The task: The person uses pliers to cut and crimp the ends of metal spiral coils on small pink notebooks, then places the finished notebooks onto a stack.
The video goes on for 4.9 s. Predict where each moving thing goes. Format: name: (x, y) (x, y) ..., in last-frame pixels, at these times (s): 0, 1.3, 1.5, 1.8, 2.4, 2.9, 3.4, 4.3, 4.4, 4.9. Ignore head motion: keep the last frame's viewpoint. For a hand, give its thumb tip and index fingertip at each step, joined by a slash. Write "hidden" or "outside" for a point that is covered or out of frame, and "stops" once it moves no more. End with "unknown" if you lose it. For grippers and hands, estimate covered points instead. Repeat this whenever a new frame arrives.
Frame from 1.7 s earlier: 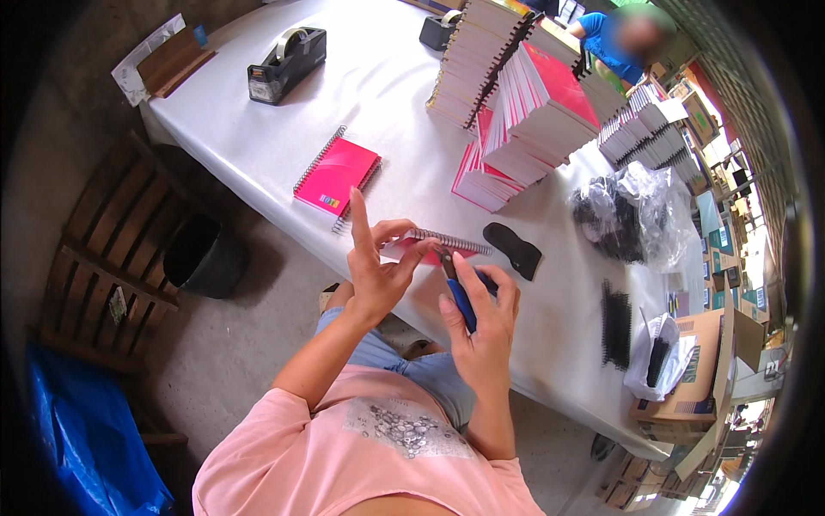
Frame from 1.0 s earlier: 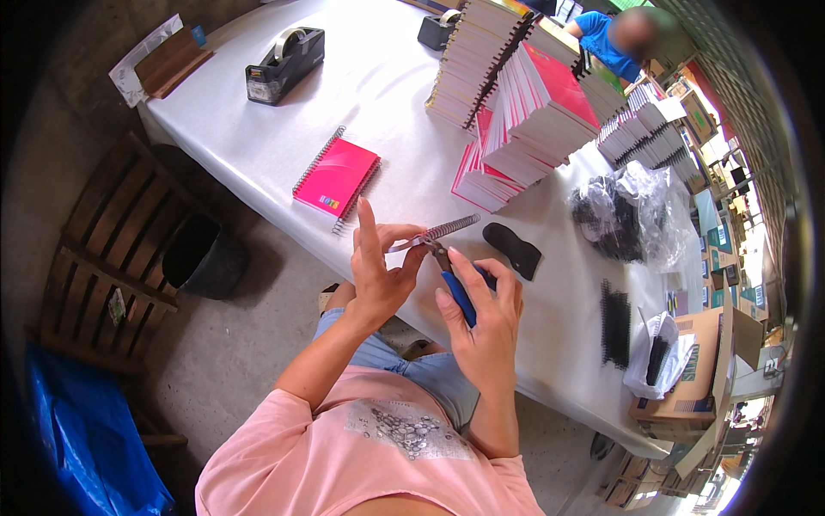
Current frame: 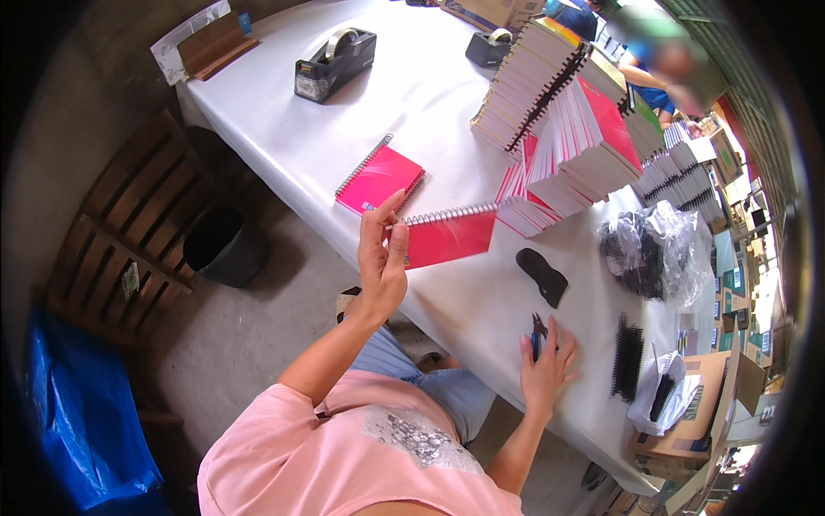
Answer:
small pink notebook: (446, 237) (378, 187) stops
small pink notebook: (610, 124) (610, 124) (604, 127) (636, 125) (491, 299) (487, 293) (485, 299) (486, 297) (485, 295) (491, 301)
black spiral coil: hidden hidden hidden hidden hidden (617, 340) (535, 333) (529, 331) (537, 332) (535, 357)
left hand: (413, 229)/(393, 193) (353, 219)/(348, 185) (368, 198)/(355, 162) (468, 218)/(465, 170) (512, 324)/(498, 290) (508, 316)/(499, 292) (504, 319)/(495, 298) (509, 325)/(503, 293) (507, 325)/(504, 292) (508, 331)/(496, 297)
right hand: (522, 337)/(548, 315) (596, 124)/(635, 119) (622, 140)/(621, 153) (650, 165)/(656, 165) (618, 338)/(638, 332) (638, 332)/(645, 316) (527, 328)/(530, 310) (529, 322)/(527, 315) (538, 323)/(538, 313) (554, 286)/(549, 267)

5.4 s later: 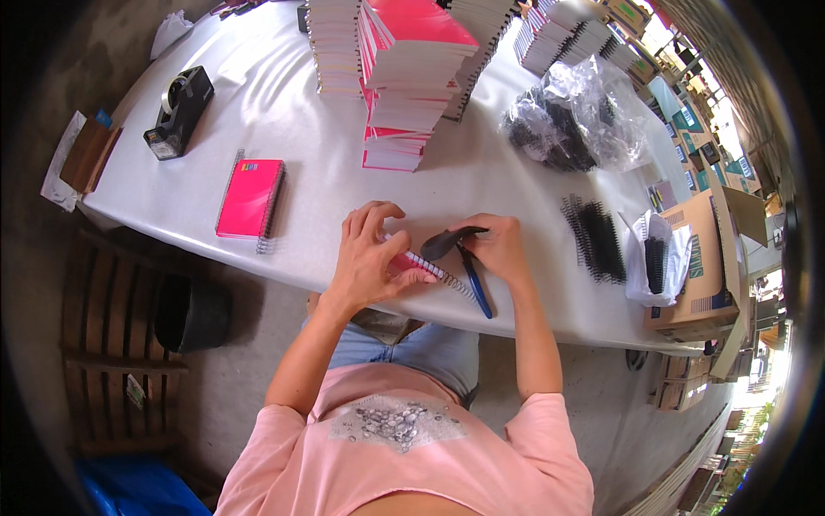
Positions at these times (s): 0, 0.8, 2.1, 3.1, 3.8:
blue-handled pliers: (474, 276) (474, 276) (429, 282) (466, 271) (466, 271)
black rubber pad: (451, 240) (447, 246) (475, 197) stops
small pink notebook: (406, 262) (402, 254) (376, 225) (310, 209) (252, 197)
black spiral coil: (446, 277) (426, 264) (377, 222) (284, 191) (228, 199)
left hand: (430, 279)/(399, 252) (418, 269)/(369, 206) (370, 236)/(303, 210) (261, 231)/(242, 209) (232, 220)/(222, 210)
right hand: (461, 260)/(444, 247) (431, 237)/(420, 219) (426, 289)/(425, 256) (363, 231)/(380, 178) (264, 189)/(281, 146)

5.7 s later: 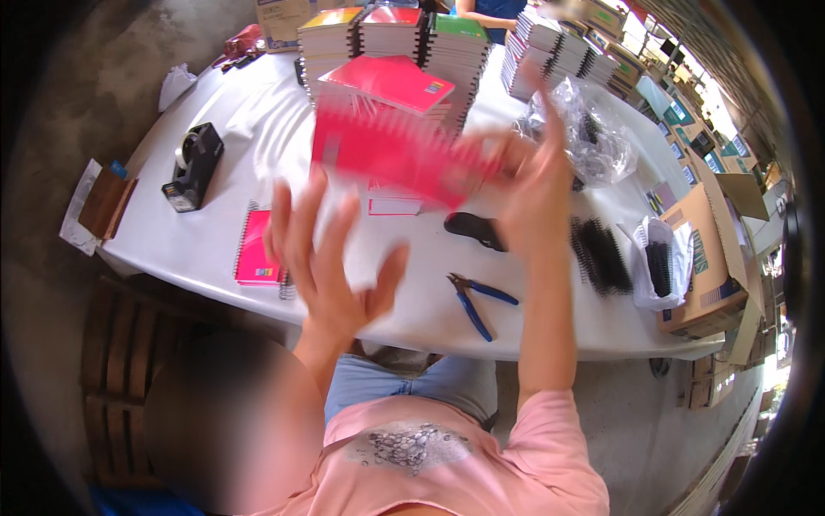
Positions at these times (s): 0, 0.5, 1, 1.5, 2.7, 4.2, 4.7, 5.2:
black rubber pad: (474, 230) (474, 230) (474, 230) (474, 230) (474, 230) (439, 287) (389, 259) (437, 247)
small pink notebook: (400, 157) (390, 287) (400, 287) (397, 286) (398, 284) (399, 285) (402, 287) (388, 272)
black spiral coil: hidden hidden (572, 241) (450, 288) (440, 289) (415, 289) (404, 285) (383, 260)
left hand: (406, 243)/(361, 193) (430, 294)/(399, 281) (433, 294)/(398, 283) (431, 292)/(399, 281) (433, 300)/(399, 281) (420, 299)/(377, 259) (418, 297)/(362, 246) (380, 265)/(332, 233)
right hand: (443, 180)/(498, 81) (573, 246)/(587, 231) (576, 238)/(570, 220) (449, 293)/(443, 279) (454, 287)/(438, 283) (437, 261)/(421, 253) (410, 251)/(400, 245) (474, 314)/(486, 281)

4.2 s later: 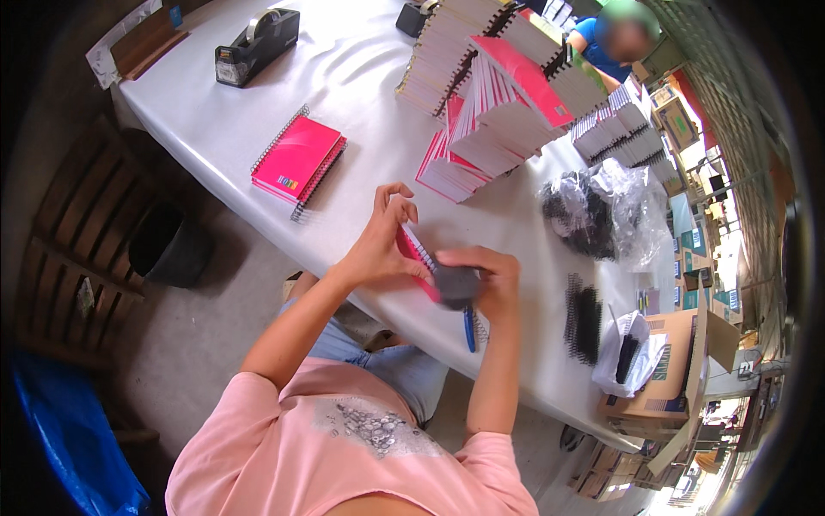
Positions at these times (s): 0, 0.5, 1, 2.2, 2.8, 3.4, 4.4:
blue-handled pliers: (470, 325) (470, 325) (468, 306) (444, 293) (477, 304) stops
black rubber pad: (458, 283) (424, 233) (480, 246) stops
small pink notebook: (419, 262) (420, 265) (421, 246) (394, 222) (306, 186) (306, 160) (297, 158)
small pink notebook: (523, 80) (523, 80) (523, 80) (523, 80) (523, 80) (523, 80) (409, 204)
black spiral coil: (441, 275) (430, 265) (430, 234) (401, 200) (324, 138) (289, 142) (282, 141)
left hand: (430, 284)/(409, 227) (428, 281)/(398, 207) (412, 234)/(382, 180) (370, 217)/(315, 168) (273, 152)/(245, 103) (282, 186)/(274, 158) (398, 214)/(411, 192)
right hand: (463, 257)/(452, 242) (441, 235)/(434, 224) (464, 320)/(490, 296) (426, 305)/(441, 273) (324, 165)/(325, 111) (328, 151)/(353, 126) (491, 255)/(517, 237)

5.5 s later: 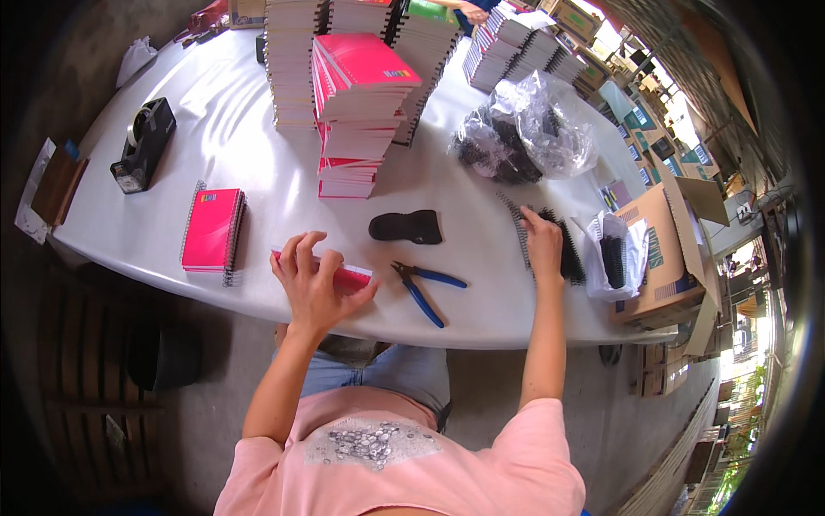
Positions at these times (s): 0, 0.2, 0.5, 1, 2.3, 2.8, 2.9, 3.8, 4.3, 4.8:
black rubber pad: (406, 227) (406, 227) (406, 227) (406, 227) (406, 227) (406, 227) (406, 227) (406, 227) (404, 223) (397, 274)
black spiral coil: (517, 226) (503, 247) (506, 241) (503, 241) (493, 219) (416, 253) (406, 267) (393, 274) (408, 299) (411, 295)
right hand: (524, 222)/(524, 209) (515, 226)/(521, 212) (511, 230)/(514, 221) (504, 264)/(514, 251) (494, 221)/(492, 194) (431, 272)/(408, 234) (409, 275)/(391, 251) (390, 280)/(383, 261) (418, 232)/(405, 209) (399, 261)/(378, 250)

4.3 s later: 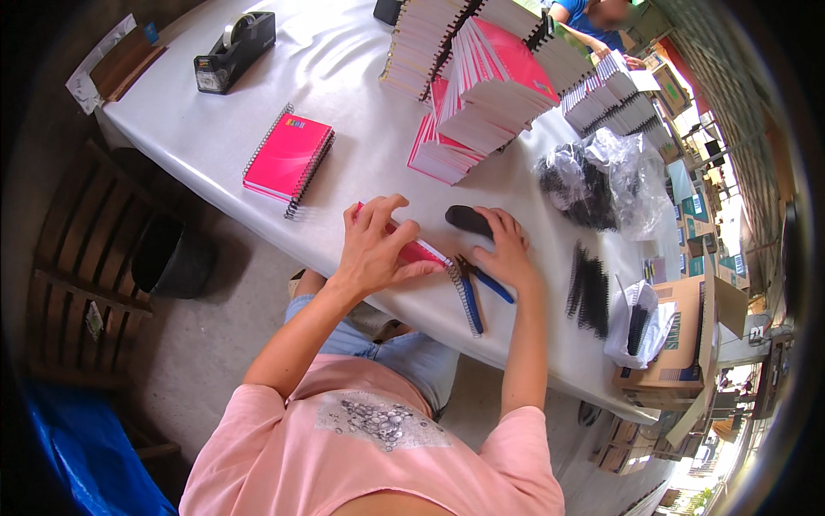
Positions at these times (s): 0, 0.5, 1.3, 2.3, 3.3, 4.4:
blue-handled pliers: (476, 285) (476, 285) (476, 285) (475, 282) (456, 275) (469, 281)
black rubber pad: (473, 222) (461, 268) (455, 210) (489, 217) stops
small pink notebook: (409, 246) (408, 251) (416, 247) (420, 225) (382, 205) (289, 152)
black spiral coil: (463, 294) (468, 292) (431, 249) (420, 218) (381, 181) (267, 140)
left hand: (437, 269)/(410, 236) (437, 269)/(406, 238) (427, 260)/(380, 198) (404, 225)/(362, 171) (323, 198)/(292, 164) (233, 174)/(222, 161)
right hand: (484, 235)/(480, 209) (466, 256)/(452, 238) (443, 223)/(427, 208) (468, 300)/(485, 272) (445, 279)/(466, 249) (534, 67)/(554, 75)

